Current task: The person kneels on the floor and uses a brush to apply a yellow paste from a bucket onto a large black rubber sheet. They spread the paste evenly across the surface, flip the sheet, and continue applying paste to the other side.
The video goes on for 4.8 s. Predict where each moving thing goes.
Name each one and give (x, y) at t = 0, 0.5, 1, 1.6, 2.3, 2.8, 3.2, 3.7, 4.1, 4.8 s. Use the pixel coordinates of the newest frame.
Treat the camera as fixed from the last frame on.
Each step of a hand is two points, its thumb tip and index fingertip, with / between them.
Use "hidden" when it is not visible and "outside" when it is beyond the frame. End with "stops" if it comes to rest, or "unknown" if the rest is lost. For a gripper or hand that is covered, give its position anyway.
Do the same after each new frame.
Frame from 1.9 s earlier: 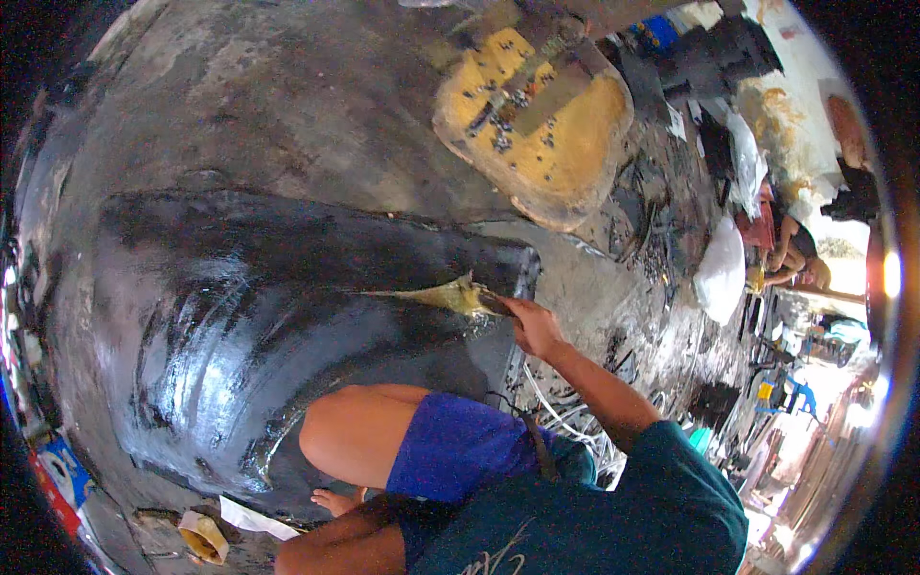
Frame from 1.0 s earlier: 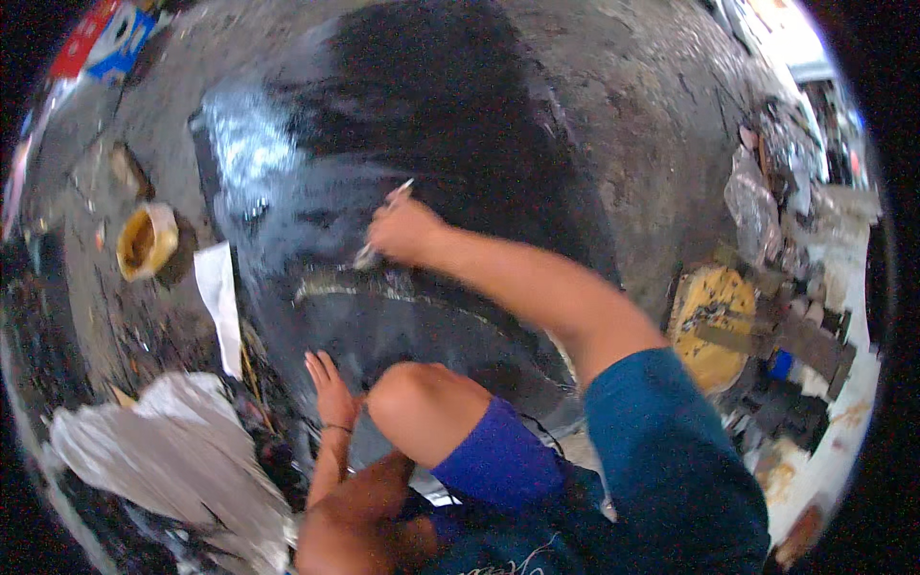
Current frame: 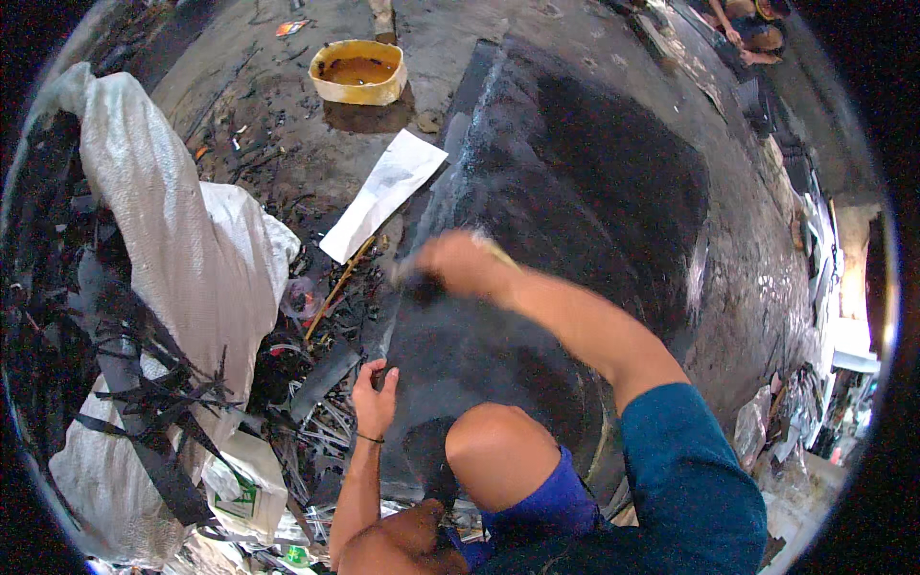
flat paste scraper: (438, 259) (527, 304) (642, 404) (598, 499) (594, 473) (661, 408) (643, 298) (461, 185) (478, 215) (632, 365)
large black rubber sheet: (539, 252) (538, 273) (531, 299) (522, 311) (538, 269) (576, 230) (557, 238) (559, 228) (560, 239) (567, 248)
left hand: (395, 373)/(381, 364) (388, 393)/(370, 386) (370, 380)/(354, 375) (357, 406)/(342, 411) (387, 406)/(371, 391) (418, 352)/(397, 325) (414, 368)/(392, 344) (426, 373)/(401, 348) (425, 375)/(399, 349) (415, 371)/(388, 347)
right hand: (441, 269)/(430, 263) (543, 308)/(525, 304) (646, 429)/(657, 403) (604, 500)/(600, 494) (603, 478)/(601, 469) (668, 407)/(671, 411) (650, 293)/(653, 293) (486, 196)/(477, 183) (516, 206)/(495, 202) (631, 369)/(640, 364)

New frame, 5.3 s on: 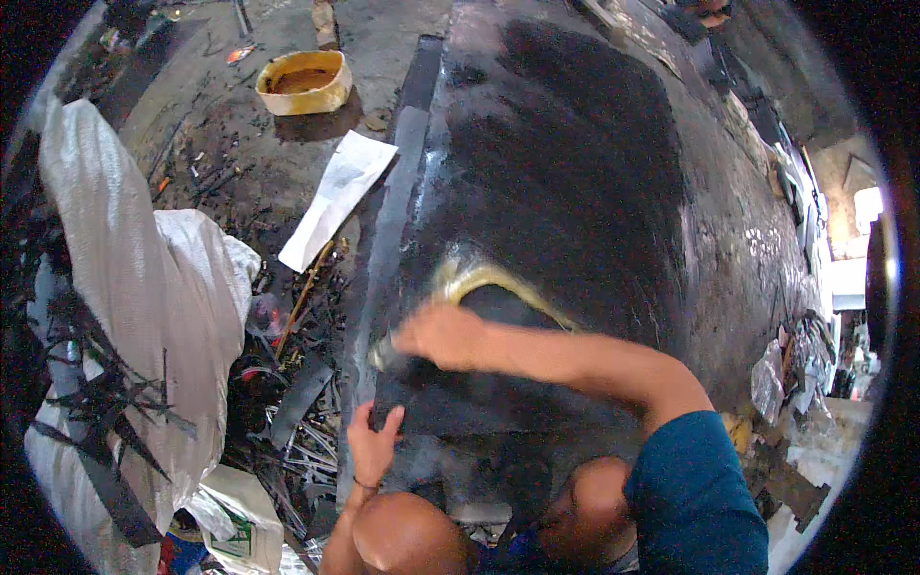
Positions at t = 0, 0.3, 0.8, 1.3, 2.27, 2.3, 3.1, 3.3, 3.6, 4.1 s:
flat paste scraper: (391, 345) (441, 270) (648, 396) (689, 364) (405, 300) (412, 294) (437, 324) (378, 379) (505, 377) (605, 444)
large black rubber sheet: (539, 230) (548, 229) (585, 264) (588, 239) (540, 244) (540, 244) (540, 244) (540, 244) (540, 244) (579, 254)
left hand: (399, 411)/(385, 404) (412, 427)/(410, 433) (487, 427)/(489, 437) (495, 381)/(492, 402) (499, 462)/(502, 459) (501, 468)/(504, 465) (505, 473)/(499, 468) (498, 474)/(492, 468) (451, 470)/(449, 469) (353, 362)/(337, 343)
right hand: (420, 347)/(408, 340) (465, 260)/(446, 259) (672, 409)/(656, 392) (699, 368)/(702, 364) (436, 331)/(413, 324) (446, 293)/(422, 285) (449, 337)/(451, 317) (398, 371)/(391, 364) (527, 369)/(510, 368) (636, 455)/(623, 435)

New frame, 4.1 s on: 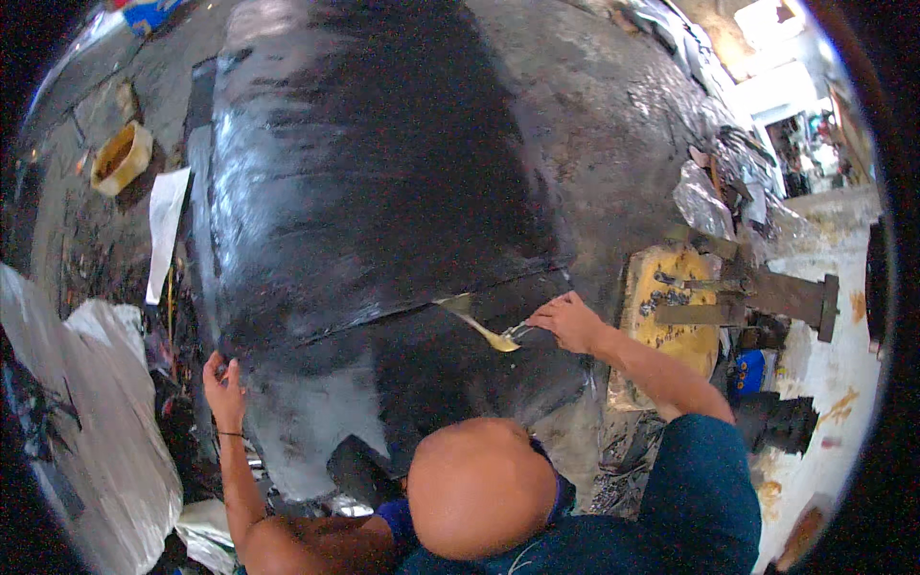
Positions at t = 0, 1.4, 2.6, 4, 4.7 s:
flat paste scraper: (517, 333) (286, 358) (584, 332) stops
large black rubber sheet: (374, 165) (364, 152) (386, 126) hidden hidden
left hand: (232, 360)/(219, 352) (239, 362)/(230, 348) (123, 254)/(134, 238) unknown
right hand: (558, 331)/(528, 316) (314, 355)/(309, 340) (592, 273)/(592, 274) unknown

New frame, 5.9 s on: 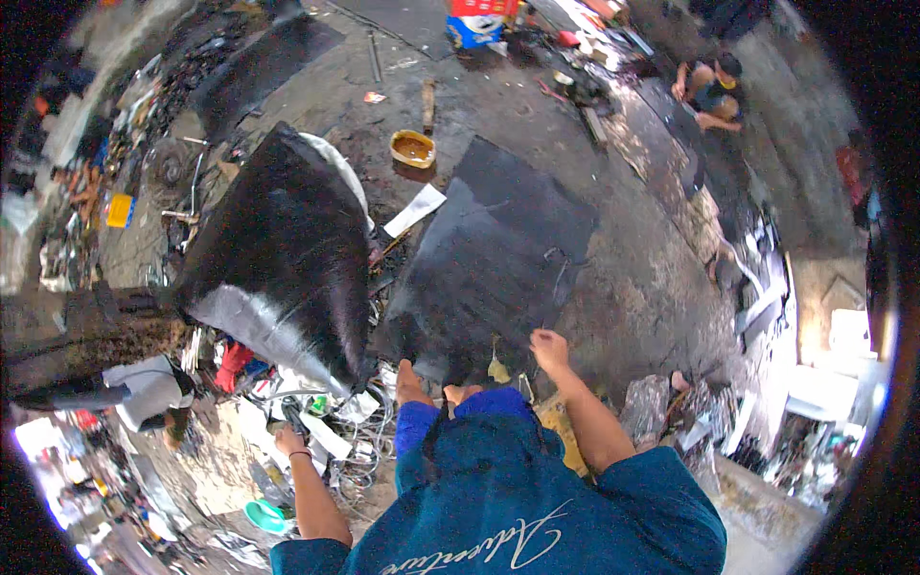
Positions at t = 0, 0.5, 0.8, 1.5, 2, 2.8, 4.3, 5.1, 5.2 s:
thin knife with dark handle: hidden (502, 208) (502, 208) (502, 208) (502, 208) (478, 203) hidden hidden hidden
thin black rubber strip: (561, 273) (561, 273) (561, 273) (561, 273) (561, 273) (563, 303) (636, 330) stops
left hand: (287, 430)/(284, 430) (322, 331)/(323, 336) (357, 320)/(355, 323) (505, 275)/(502, 283) (518, 247)/(501, 266) (561, 293)/(564, 302) (637, 299)/(639, 311) (561, 332)/(563, 347) (554, 348)/(556, 359)
right hand: (524, 338)/(526, 337) (548, 402)/(548, 401) (563, 312)/(561, 310) (590, 122)/(590, 119) (487, 239)/(468, 245) (481, 189)/(470, 187) (575, 257)/(571, 273) (487, 262)/(464, 279) (476, 265)/(461, 278)

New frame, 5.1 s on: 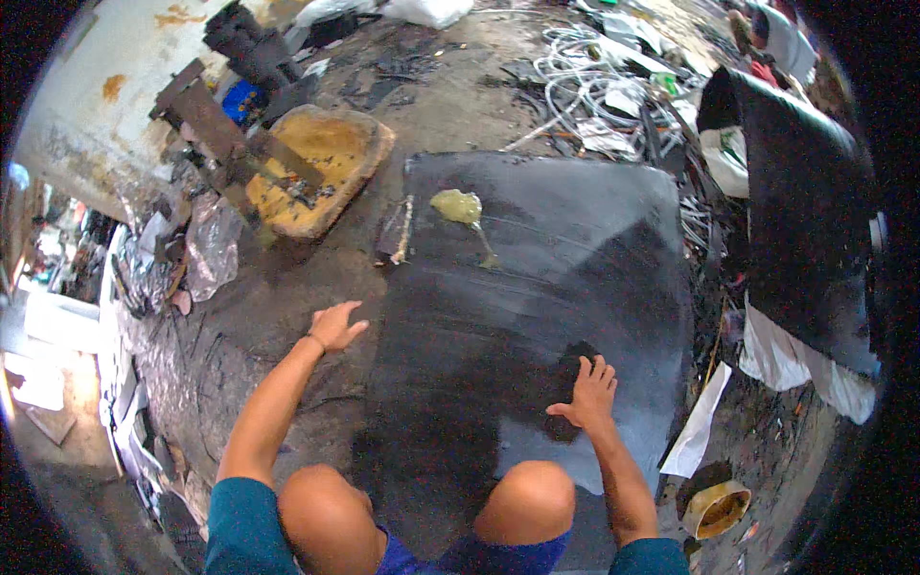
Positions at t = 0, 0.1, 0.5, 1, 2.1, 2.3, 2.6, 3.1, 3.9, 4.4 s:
flat paste scraper: (395, 230) (395, 230) (390, 222) (603, 438) (619, 542) (616, 552) (606, 568) (610, 535) (618, 230) (545, 195)
plastic tub of yellow paste: (717, 510) (717, 510) (717, 510) (717, 510) (717, 510) (717, 510) (716, 507) (723, 425) (526, 135) (380, 103)
left hand: (365, 326)/(355, 301) (369, 292)/(361, 276) (388, 235)/(382, 230) (568, 433)/(577, 430) (729, 363)/(741, 351) (747, 436)/(754, 426) (719, 483)/(717, 479) (696, 411)/(707, 383) (519, 136)/(490, 108) (361, 87)/(388, 84)
right hand: (554, 407)/(587, 358) (572, 394)/(593, 358) (607, 437)/(614, 435) (592, 442)/(570, 436) (579, 537)/(562, 544) (577, 545)/(556, 550) (563, 559)/(548, 563) (595, 547)/(587, 545) (624, 258)/(637, 234) (564, 217)/(566, 194)

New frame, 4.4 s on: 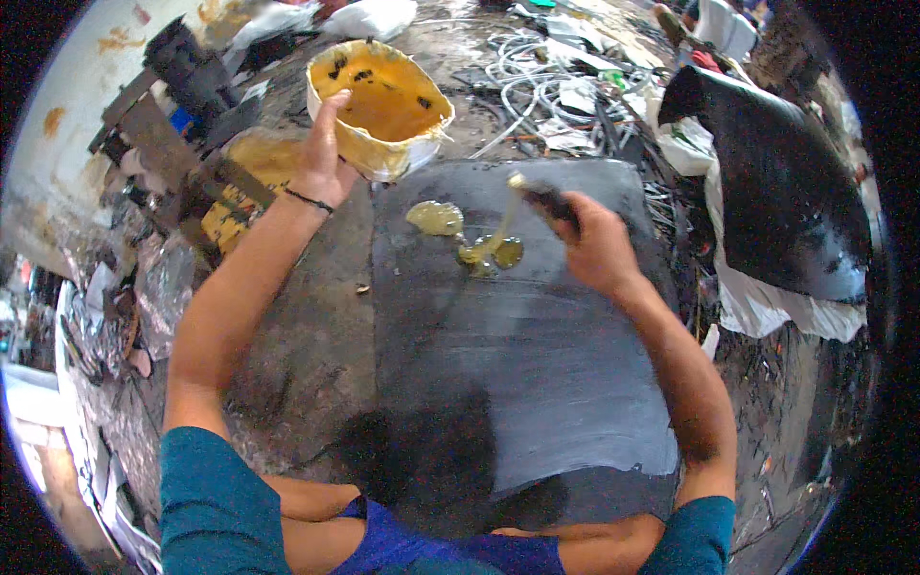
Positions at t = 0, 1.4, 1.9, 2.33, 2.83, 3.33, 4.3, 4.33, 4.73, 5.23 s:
flat paste scraper: (543, 198) (554, 309) (673, 439) (722, 471) (659, 464) (642, 379) (619, 185) (616, 181) (592, 192) (605, 432)
plastic tub of yellow paste: (379, 109) (275, 276) (275, 276) hidden hidden hidden hidden hidden hidden hidden
left hand: (347, 95)/(369, 94) (287, 313)/(292, 297) (468, 169)/(463, 149) (449, 163)/(453, 147) (447, 155)/(451, 143) (411, 162)/(414, 145) (418, 168)/(421, 149) (418, 167)/(421, 148) (424, 168)/(428, 148) (415, 161)/(419, 143)
right hand: (565, 218)/(563, 196) (572, 324)/(550, 319) (678, 457)/(685, 440) (721, 485)/(727, 485) (663, 469)/(664, 478) (649, 377)/(650, 387) (628, 183)/(634, 189) (625, 177)/(631, 181) (612, 200)/(601, 190) (615, 452)/(616, 432)

